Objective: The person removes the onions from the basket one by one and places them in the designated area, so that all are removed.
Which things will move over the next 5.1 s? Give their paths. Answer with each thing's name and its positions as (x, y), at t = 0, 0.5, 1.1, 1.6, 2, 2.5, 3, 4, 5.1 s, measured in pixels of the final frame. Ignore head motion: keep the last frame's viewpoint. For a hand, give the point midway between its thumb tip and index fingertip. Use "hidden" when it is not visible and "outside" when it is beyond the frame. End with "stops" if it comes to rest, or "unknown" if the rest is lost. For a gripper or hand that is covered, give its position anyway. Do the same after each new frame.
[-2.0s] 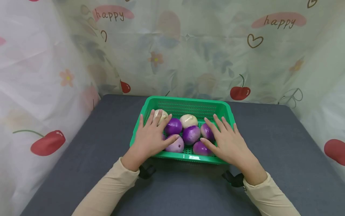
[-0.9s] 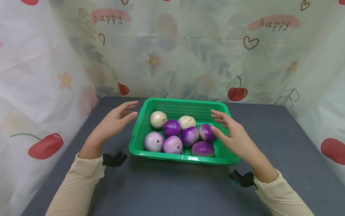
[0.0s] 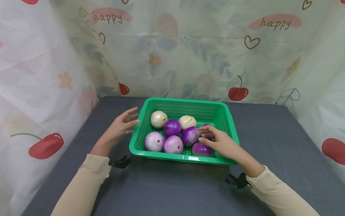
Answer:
white and purple onion: (203, 149) (203, 149) (203, 148) (202, 148) (203, 148) (206, 135) (230, 117) (246, 112) (245, 118)
right hand: (197, 133) (197, 140) (197, 146) (197, 147) (197, 147) (200, 133) (230, 115) (245, 109) (245, 118)

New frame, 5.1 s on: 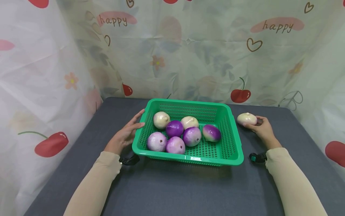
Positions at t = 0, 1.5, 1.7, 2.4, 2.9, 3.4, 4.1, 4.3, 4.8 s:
right hand: (247, 119) (248, 121) (248, 121) (248, 120) (251, 119) (242, 100) (197, 127) (194, 129) (191, 131)

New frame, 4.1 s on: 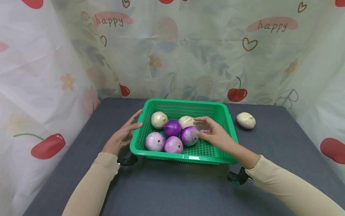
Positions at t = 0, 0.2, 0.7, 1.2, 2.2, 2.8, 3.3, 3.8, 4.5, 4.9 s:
purple onion: (189, 136) (189, 136) (189, 136) (191, 147) (203, 125) (227, 118) (251, 105) (260, 104) (269, 112) (268, 119)
right hand: (194, 126) (192, 128) (189, 131) (186, 144) (200, 122) (227, 111) (252, 104) (259, 103) (267, 112) (268, 119)

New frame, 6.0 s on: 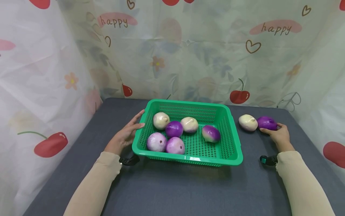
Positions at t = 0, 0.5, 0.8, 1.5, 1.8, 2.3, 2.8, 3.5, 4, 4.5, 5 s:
purple onion with pale base: (175, 146) (175, 146) (175, 146) (175, 146) (175, 146) (175, 146) (175, 146) (175, 146) (176, 147) (178, 145) (182, 131)
right hand: (268, 125) (268, 126) (269, 123) (235, 97) (206, 110) (180, 132) (176, 134) (175, 142) (178, 144) (179, 144) (181, 127)

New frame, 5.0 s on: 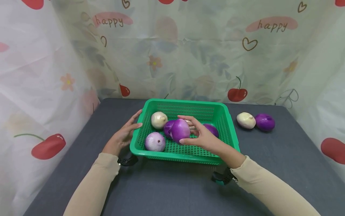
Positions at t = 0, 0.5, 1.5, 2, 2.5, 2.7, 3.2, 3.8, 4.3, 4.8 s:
purple onion with pale base: (180, 131) (213, 113) (274, 97) (288, 108) (289, 121) (290, 124) (288, 126) (286, 125) stops
right hand: (179, 127) (215, 108) (273, 99) (286, 108) (287, 121) (288, 124) (288, 128) stops

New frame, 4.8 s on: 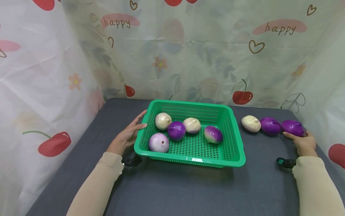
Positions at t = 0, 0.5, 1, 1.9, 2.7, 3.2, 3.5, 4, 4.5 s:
right hand: (292, 131) (300, 128) (295, 107) (217, 95) (193, 113) (190, 120) (190, 126) (189, 128) (191, 121)

